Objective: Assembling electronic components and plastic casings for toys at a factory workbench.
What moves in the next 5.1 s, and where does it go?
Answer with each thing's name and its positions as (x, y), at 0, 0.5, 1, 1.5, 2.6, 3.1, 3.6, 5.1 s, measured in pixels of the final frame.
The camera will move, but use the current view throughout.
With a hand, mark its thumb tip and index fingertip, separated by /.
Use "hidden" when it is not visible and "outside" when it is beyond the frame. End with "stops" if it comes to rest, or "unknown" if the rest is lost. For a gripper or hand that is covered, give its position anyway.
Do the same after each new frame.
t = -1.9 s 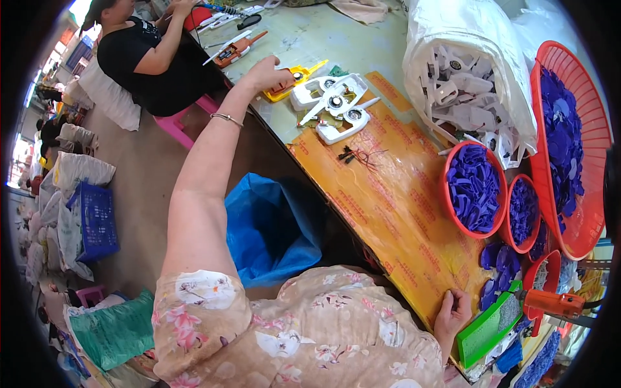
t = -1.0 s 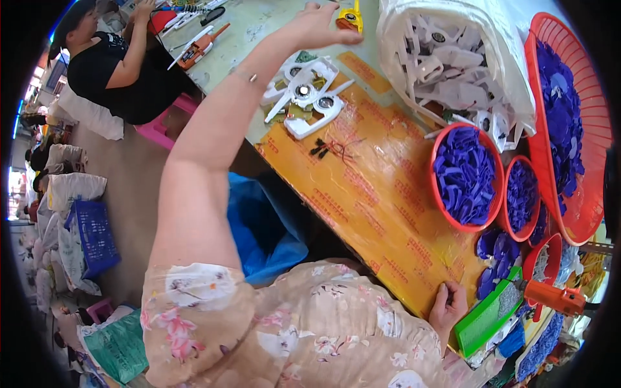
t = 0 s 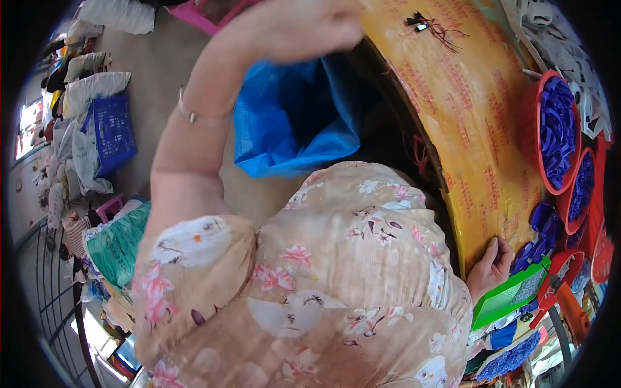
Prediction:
blue woven sack: (294, 116) (307, 113) (313, 108) (304, 115) (300, 107) stops
left hand: (342, 31)/(340, 24) (364, 152)/(369, 138) (343, 131)/(342, 130) (344, 129)/(339, 113) (337, 132)/(335, 109) (341, 138)/(343, 125) (334, 139)/(336, 132) (333, 134)/(337, 125)

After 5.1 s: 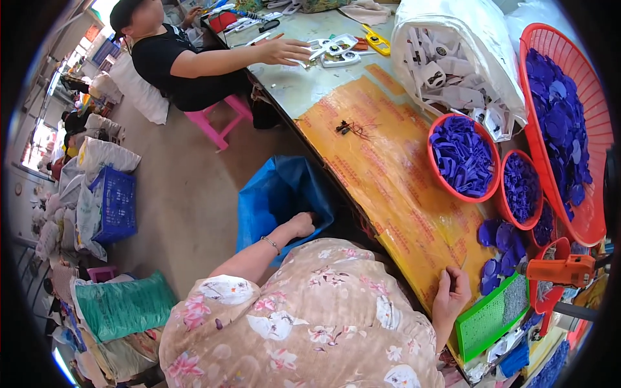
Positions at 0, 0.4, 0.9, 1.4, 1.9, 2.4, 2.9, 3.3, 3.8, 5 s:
blue woven sack: (283, 206) (283, 204) (282, 204) (284, 206) (289, 207) (273, 202) (284, 206) (273, 190) (237, 176) (268, 205)
left hand: (311, 227)/(314, 220) (311, 228)/(315, 221) (312, 230)/(316, 223) (312, 232)/(315, 227) (271, 191)/(262, 177) (223, 163)/(220, 164) (237, 166)/(237, 163) (207, 147)/(212, 147) (163, 135)/(170, 135) (263, 162)/(259, 151)
right hand: (447, 273)/(447, 271) (446, 274)/(447, 271) (445, 274)/(447, 271) (445, 276)/(447, 274) (452, 273)/(455, 268) (457, 272)/(458, 269) (459, 270)/(460, 267) (415, 271)/(419, 259) (302, 220)/(297, 217) (323, 241)/(318, 240)

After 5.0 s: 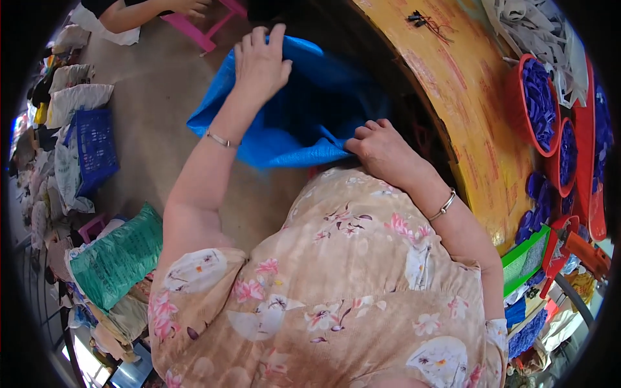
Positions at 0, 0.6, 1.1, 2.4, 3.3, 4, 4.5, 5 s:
blue woven sack: (289, 107) (290, 103) (293, 106) (329, 114) stops
white toy casing: hidden hidden hidden hidden (556, 82) (551, 41) (542, 40) hidden
left hand: (279, 50)/(273, 36) (317, 130)/(320, 128) (330, 127)/(331, 120) (438, 43)/(444, 29) (550, 83)/(550, 68) (543, 44)/(552, 30) (539, 57)/(548, 37) (502, 55)/(492, 57)
right hand: (362, 155)/(356, 154) (374, 145)/(362, 125) (405, 212)/(399, 197) (465, 195)/(460, 192) (469, 197)/(471, 196) (470, 195)/(470, 193) (469, 201)/(472, 195) (526, 161)/(543, 156)

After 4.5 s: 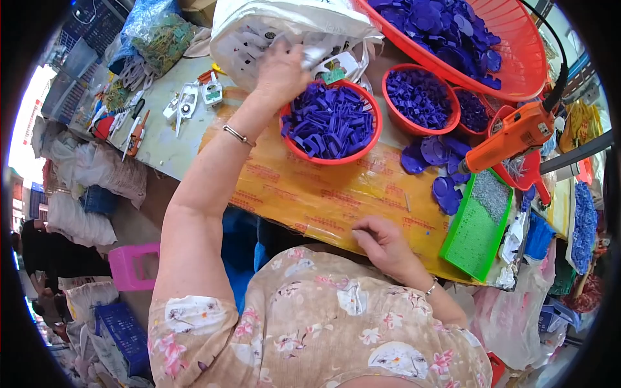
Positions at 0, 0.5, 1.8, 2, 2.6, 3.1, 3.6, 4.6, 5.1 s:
red bowl of long purple parts: (331, 121) (335, 121) (532, 144) (527, 152) stops
red bowl of short purple parts: (420, 99) (420, 99) (420, 99) (420, 99) (418, 98) (384, 93) (400, 96) (417, 104) (419, 66)
large red basket of purple discs: (451, 39) (451, 39) (451, 39) (451, 39) (451, 39) (451, 39) (451, 39) (459, 5) (475, 27)
left hand: (317, 70)/(307, 43) (295, 111)/(293, 119) (504, 107)/(500, 109) (499, 122)/(494, 127) (384, 93)/(380, 95) (332, 92)/(347, 89) (360, 97)/(367, 94) (386, 115)/(392, 106) (394, 74)/(398, 75)
right hand: (356, 238)/(355, 232) (376, 161)/(384, 139) (481, 251)/(486, 243) (481, 252)/(484, 245) (464, 240)/(463, 234) (453, 250)/(453, 247) (459, 247)/(457, 244) (508, 66)/(509, 62) (518, 62)/(520, 60)

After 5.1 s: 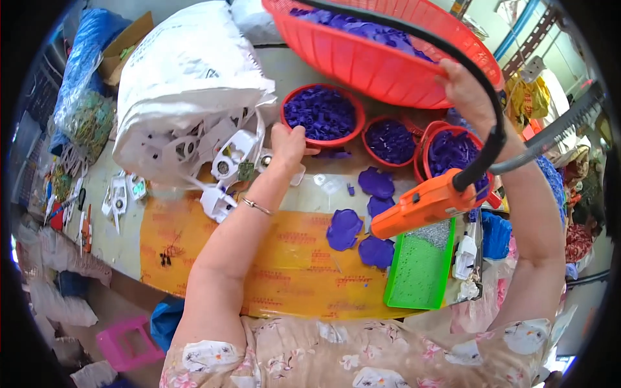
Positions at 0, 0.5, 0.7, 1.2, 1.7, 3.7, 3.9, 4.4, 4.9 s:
red bowl of long purple parts: (456, 160) (456, 160) (456, 160) (456, 160) (456, 160) (401, 68) (402, 70) (406, 80) (406, 80)
red bowl of short purple parts: (321, 114) (346, 98) (313, 109) (311, 130) (358, 42) (324, 72) stops
small red basket of purple parts: (391, 142) (391, 142) (391, 142) (391, 142) (391, 142) (391, 142) (391, 142) (391, 142) (382, 151)
large red basket of purple discs: (380, 47) (408, 35) (377, 32) (376, 47) (388, 61) (363, 71) (355, 71) (370, 61) (370, 61)
left hand: (299, 128)/(304, 126) (337, 106)/(337, 106) (295, 118)/(296, 116) (246, 138)/(259, 120) (328, 44)/(331, 41) (272, 86)/(285, 78) (269, 89)/(282, 78) (356, 175)/(369, 160) (345, 171)/(347, 171)
right hand: (435, 72)/(438, 69) (476, 95)/(477, 95) (433, 85)/(434, 84) (427, 100)/(422, 97) (486, 138)/(489, 122) (396, 95)/(399, 87) (399, 89)/(399, 84) (432, 189)/(435, 188) (422, 229)/(428, 228)

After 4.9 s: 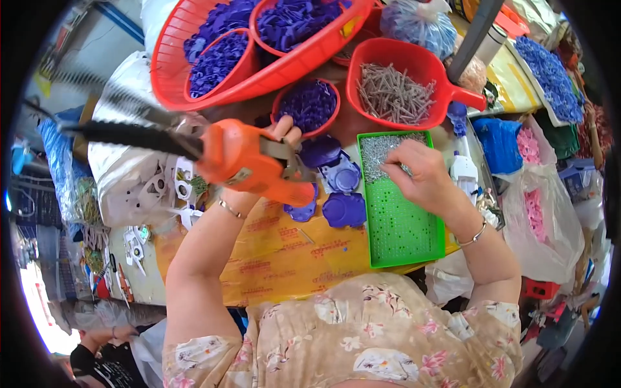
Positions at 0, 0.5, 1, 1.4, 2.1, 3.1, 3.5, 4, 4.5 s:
small red basket of purple parts: (307, 106) (174, 175) (178, 38) (192, 59) hidden hidden hidden hidden hidden
purple plastic disc: (301, 206) (301, 206) (301, 206) (301, 206) (301, 206) (302, 208) (262, 220) (278, 161) (274, 180)
bunch of purple plastic discs: (342, 196) (342, 196) (342, 196) (342, 196) (342, 196) (342, 196) (337, 223) (332, 227) (334, 241)
left hand: (291, 139)/(292, 139) (174, 221)/(172, 222) (162, 60)/(164, 59) (181, 74)/(184, 69) (181, 79)/(176, 79) (309, 220)/(308, 185) (275, 232)/(264, 200) (289, 174)/(277, 130) (299, 194)/(299, 159)
right hand: (388, 169)/(393, 167) (389, 177)/(394, 176) (396, 177)/(402, 177) (396, 177)/(388, 165) (405, 192)/(407, 191) (320, 153)/(306, 142) (342, 223)/(320, 202) (331, 229)/(314, 200) (342, 230)/(328, 219)

